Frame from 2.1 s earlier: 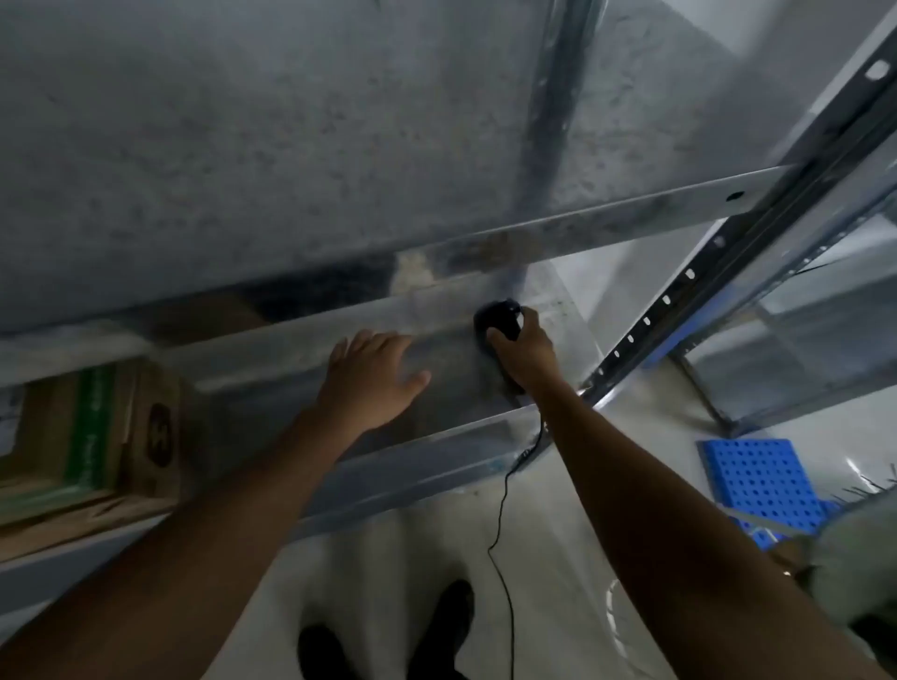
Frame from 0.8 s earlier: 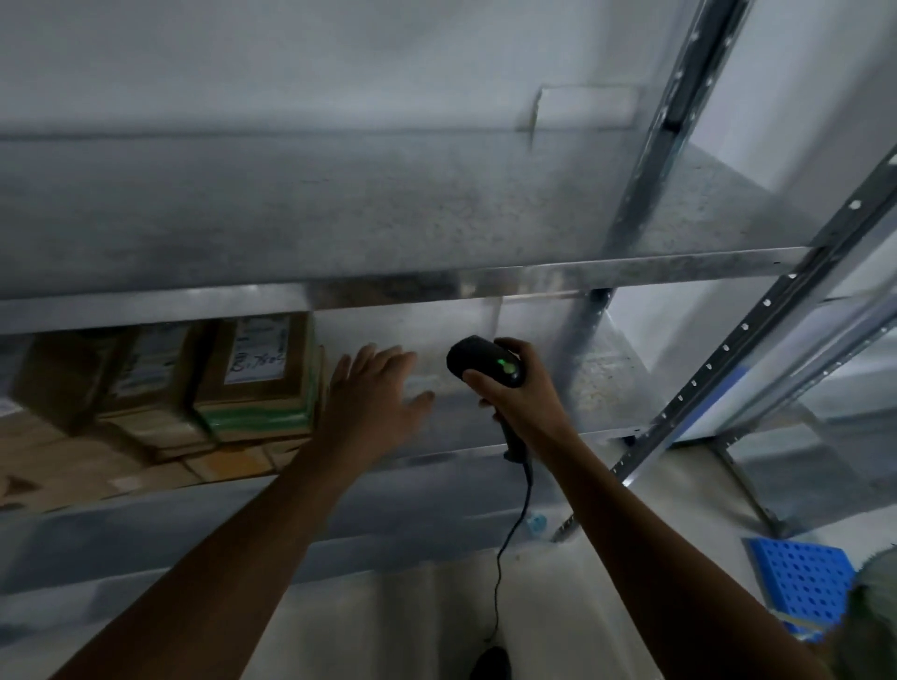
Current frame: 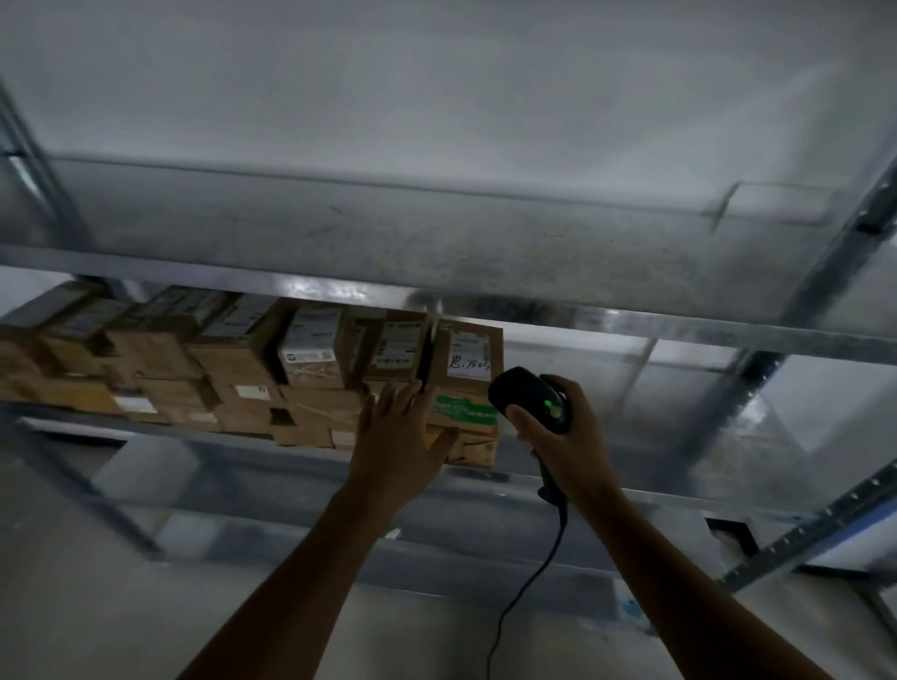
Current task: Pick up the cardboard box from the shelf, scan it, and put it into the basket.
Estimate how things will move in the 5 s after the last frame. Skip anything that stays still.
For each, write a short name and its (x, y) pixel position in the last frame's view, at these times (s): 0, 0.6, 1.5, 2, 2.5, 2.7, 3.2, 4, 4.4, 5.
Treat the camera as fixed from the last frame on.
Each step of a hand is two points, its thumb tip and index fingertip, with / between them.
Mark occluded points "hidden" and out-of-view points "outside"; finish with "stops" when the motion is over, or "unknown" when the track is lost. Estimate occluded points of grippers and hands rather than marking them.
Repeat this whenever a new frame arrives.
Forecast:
black corded barcode scanner: (533, 407) (559, 401) (536, 399) (568, 412) (584, 442) (574, 460) (527, 517) (601, 501) (593, 501) (586, 506)
cardboard box with green tape and handwritten label: (465, 376) (465, 376) (472, 382) (493, 386) (494, 399) (482, 411) (438, 443) (480, 440) (474, 433) (464, 439)
left hand: (453, 425)/(433, 381) (487, 393)/(467, 361) (498, 384)/(424, 352) (513, 402)/(457, 374) (505, 432)/(466, 389) (487, 449)/(455, 400) (428, 490)/(401, 420) (489, 481)/(443, 401) (479, 473)/(431, 413) (471, 480)/(424, 418)
right hand: (512, 415)/(535, 383) (545, 403)/(557, 386) (519, 394)/(534, 389) (548, 415)/(561, 401) (563, 444)/(578, 424) (551, 461)/(571, 440) (505, 505)/(527, 493) (582, 485)/(597, 462) (573, 485)/(586, 468) (570, 488)/(580, 474)

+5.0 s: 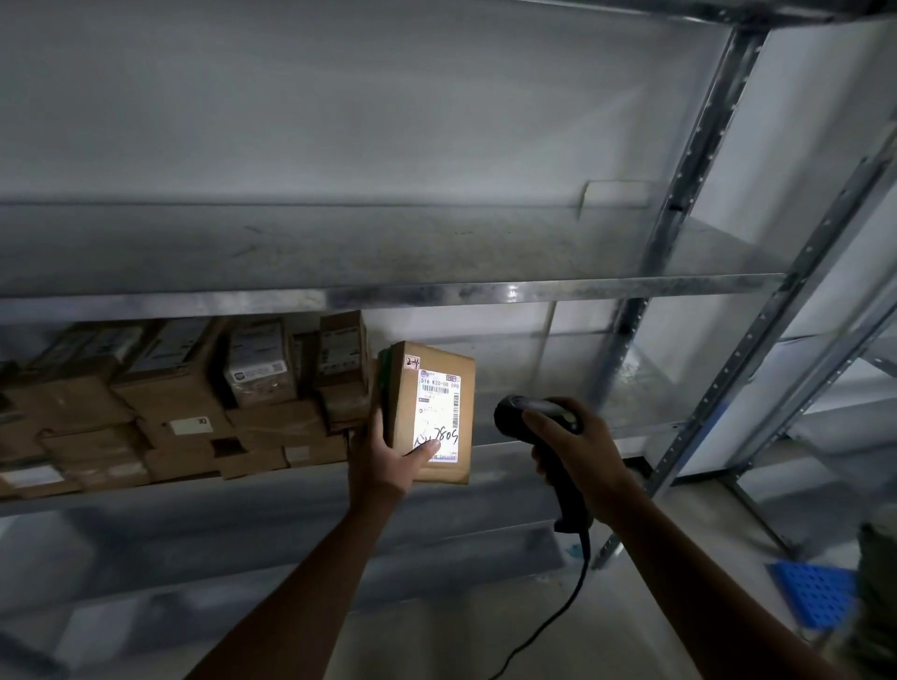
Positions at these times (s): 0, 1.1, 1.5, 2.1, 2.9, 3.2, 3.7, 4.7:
black corded barcode scanner: (541, 429) (751, 507) outside outside outside outside outside (653, 431)
cardboard box with green tape and handwritten label: (428, 412) (647, 436) (888, 471) outside outside outside outside hidden
left hand: (443, 442)/(385, 405) (638, 478)/(595, 414) (842, 510)/(794, 437) outside outside outside outside (580, 420)/(551, 386)
right hand: (527, 417)/(531, 408) (720, 499)/(758, 481) outside outside outside outside outside (633, 439)/(652, 412)

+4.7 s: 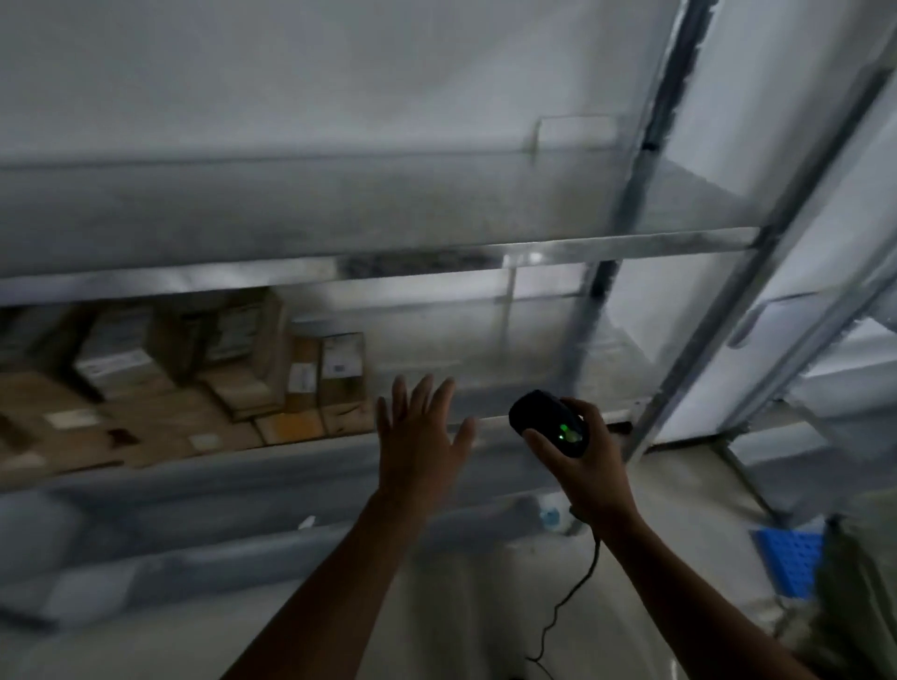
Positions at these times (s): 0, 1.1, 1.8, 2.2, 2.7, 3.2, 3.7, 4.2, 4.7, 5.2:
black corded barcode scanner: (552, 428) (326, 357) (317, 360) (319, 356) (323, 357) (329, 364) (276, 430) (298, 468) (344, 455) (348, 478)
long narrow cardboard box with white label: (245, 352) (245, 352) (259, 352) (267, 357) (270, 355) (264, 351) (211, 385) (208, 401) (267, 380) (252, 402)
left hand: (471, 414)/(447, 373) (254, 359)/(233, 349) (268, 353)/(211, 330) (260, 343)/(240, 347) (271, 363)/(276, 341) (268, 361)/(267, 355) (208, 439)/(205, 408) (219, 471)/(192, 420) (286, 442)/(230, 385) (274, 462)/(224, 412)
right hand: (527, 437)/(555, 404) (310, 366)/(326, 341) (299, 367)/(319, 349) (301, 363)/(320, 346) (307, 364)/(323, 345) (312, 371)/(324, 353) (246, 443)/(278, 410) (273, 481)/(300, 448) (318, 463)/(343, 426) (326, 482)/(340, 454)

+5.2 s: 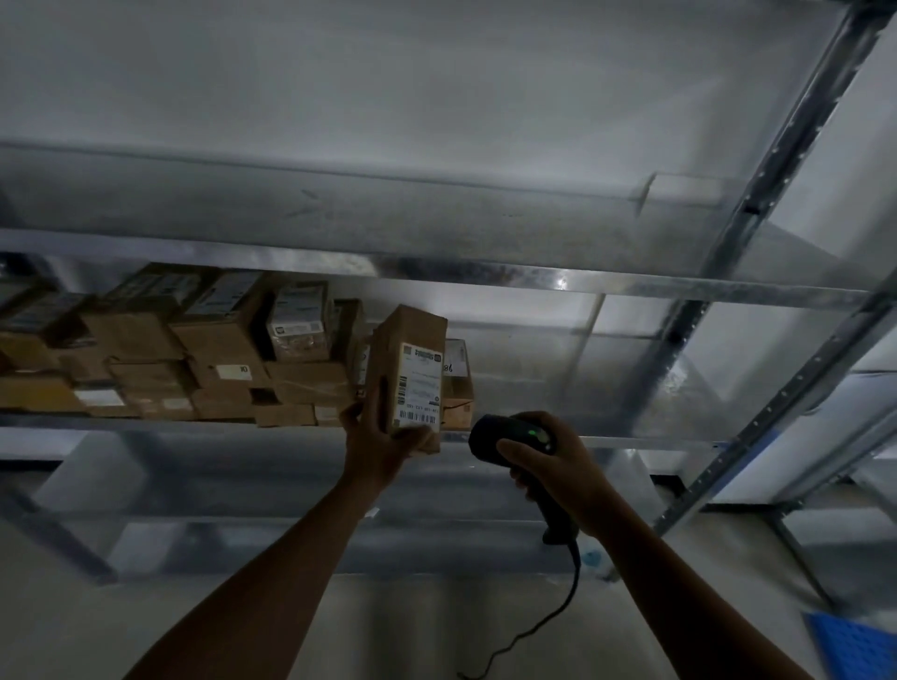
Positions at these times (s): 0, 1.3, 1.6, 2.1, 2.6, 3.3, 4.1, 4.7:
black corded barcode scanner: (517, 449) (582, 489) (690, 512) outside outside outside outside outside
long narrow cardboard box with white label: (409, 379) (511, 421) (596, 431) (796, 477) outside outside outside outside
left hand: (436, 429)/(386, 383) (503, 479)/(489, 425) (608, 495)/(588, 425) outside/(852, 469) outside outside outside outside
right hand: (501, 448)/(508, 428) (558, 480)/(590, 464) (664, 501)/(701, 489) outside outside outside outside outside

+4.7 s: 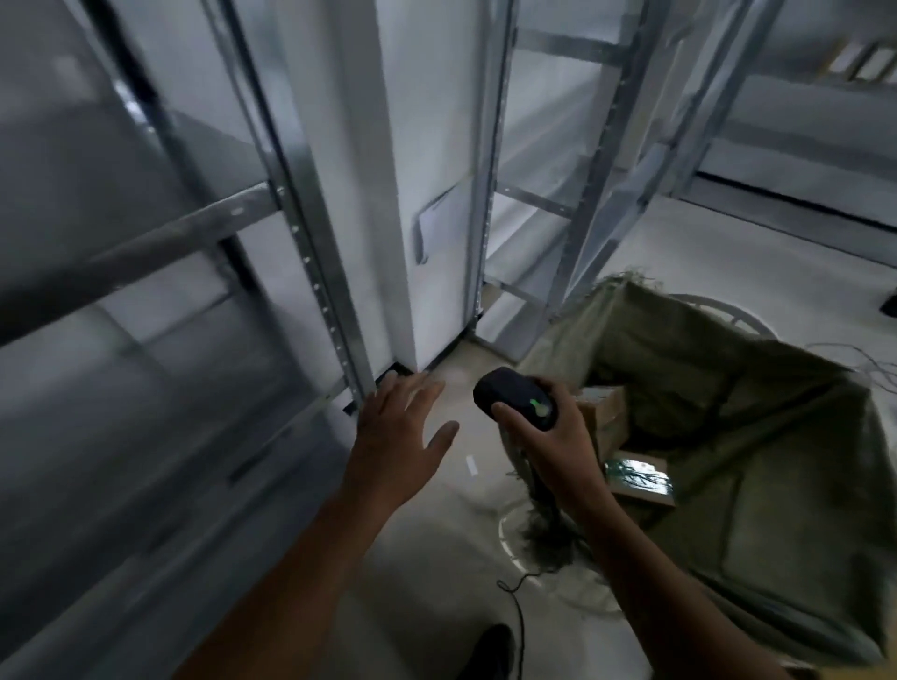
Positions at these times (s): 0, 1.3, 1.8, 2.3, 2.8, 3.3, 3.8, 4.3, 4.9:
black corded barcode scanner: (519, 404) outside outside outside outside outside outside outside hidden
left hand: (453, 420)/(438, 384) outside unknown
right hand: (495, 409)/(522, 380) outside outside outside unknown

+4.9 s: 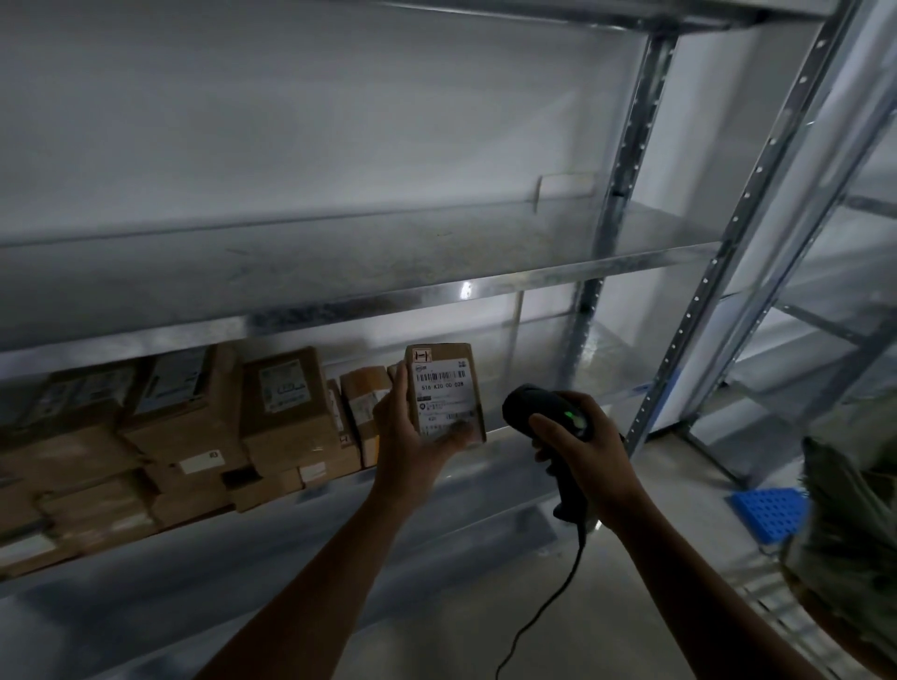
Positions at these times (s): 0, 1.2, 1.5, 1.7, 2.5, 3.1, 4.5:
black corded barcode scanner: (549, 423) (552, 425) (596, 426) (641, 421) (875, 465) outside outside
small cardboard box with white label and red-marked sticker: (444, 394) (445, 398) (514, 390) (566, 384) (782, 407) outside outside
left hand: (480, 429)/(408, 362) (480, 433)/(416, 368) (551, 431)/(480, 359) (602, 424)/(538, 355) (812, 440)/(763, 370) outside/(879, 370) outside
right hand: (535, 423)/(544, 401) (537, 426)/(544, 405) (579, 426)/(592, 408) (625, 419)/(639, 402) (853, 455)/(881, 448) outside outside

